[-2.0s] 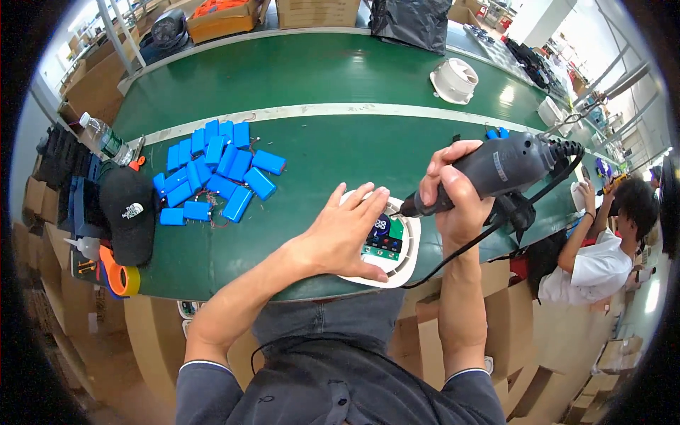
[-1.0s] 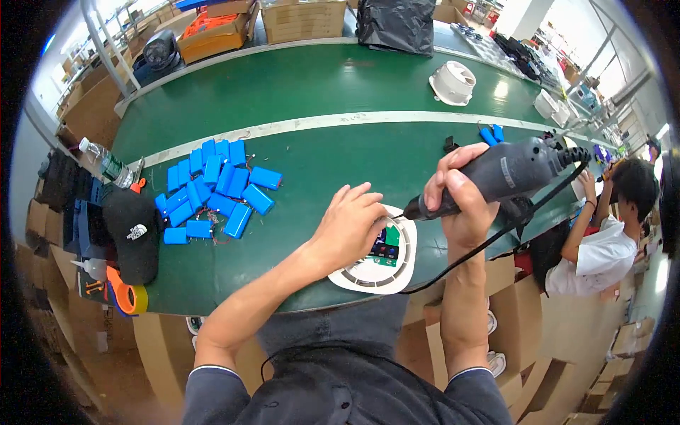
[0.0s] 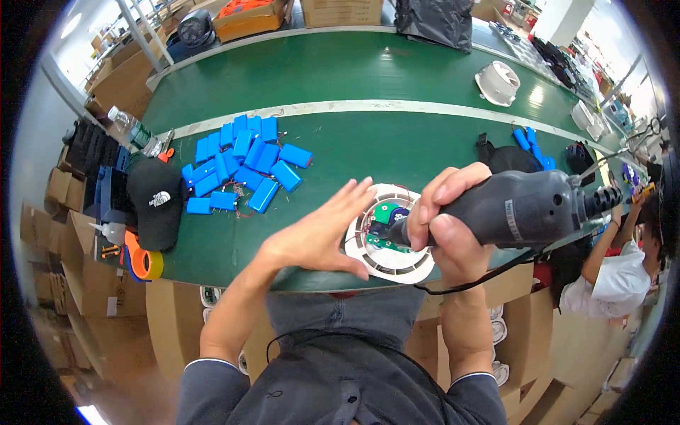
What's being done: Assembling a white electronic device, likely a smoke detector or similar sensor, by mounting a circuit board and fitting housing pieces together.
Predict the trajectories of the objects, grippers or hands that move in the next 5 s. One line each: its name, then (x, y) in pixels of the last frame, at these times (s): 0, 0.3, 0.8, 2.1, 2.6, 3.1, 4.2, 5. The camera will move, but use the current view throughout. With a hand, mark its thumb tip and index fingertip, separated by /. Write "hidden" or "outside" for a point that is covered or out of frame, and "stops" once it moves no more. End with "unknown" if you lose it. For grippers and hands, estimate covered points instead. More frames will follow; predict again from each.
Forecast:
dark grey corded electric screwdriver: (501, 210) (470, 196) (463, 198) (521, 167) (512, 166) (515, 170) (540, 187) (571, 240)
white device housing with circuit board: (390, 233) (391, 232) (391, 232) (398, 232) (399, 232) (399, 233) (400, 233) (361, 157)
right hand: (435, 221)/(449, 189) (411, 207)/(427, 181) (418, 206)/(430, 179) (479, 161)/(482, 145) (458, 166)/(469, 151) (465, 169)/(476, 151) (486, 182)/(499, 162) (556, 240)/(559, 215)

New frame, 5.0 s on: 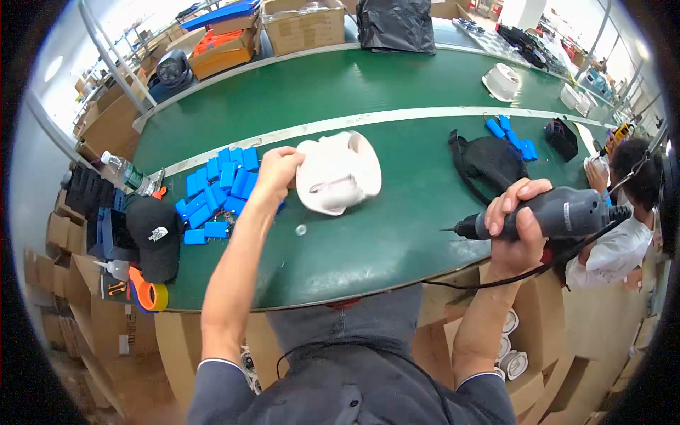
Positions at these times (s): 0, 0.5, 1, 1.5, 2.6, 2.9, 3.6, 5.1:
dark grey corded electric screwdriver: (544, 216) (505, 199) (504, 219) (463, 212) (476, 209) (468, 211) (478, 225) (437, 168)
white device housing with circuit board: (339, 173) (356, 207) (366, 222) (339, 221) (361, 222) (361, 223) (359, 225) (332, 204)
left hand: (309, 160)/(312, 163) (317, 216)/(321, 218) (369, 249)/(383, 171) (354, 250)/(365, 180) (372, 251)/(390, 196) (379, 253)/(397, 201) (357, 251)/(389, 207) (352, 228)/(363, 178)
right hand: (527, 218)/(528, 193) (458, 208)/(469, 186) (455, 225)/(470, 203) (402, 229)/(419, 200) (412, 218)/(426, 197) (411, 219)/(423, 204) (420, 227)/(438, 207) (386, 178)/(394, 162)

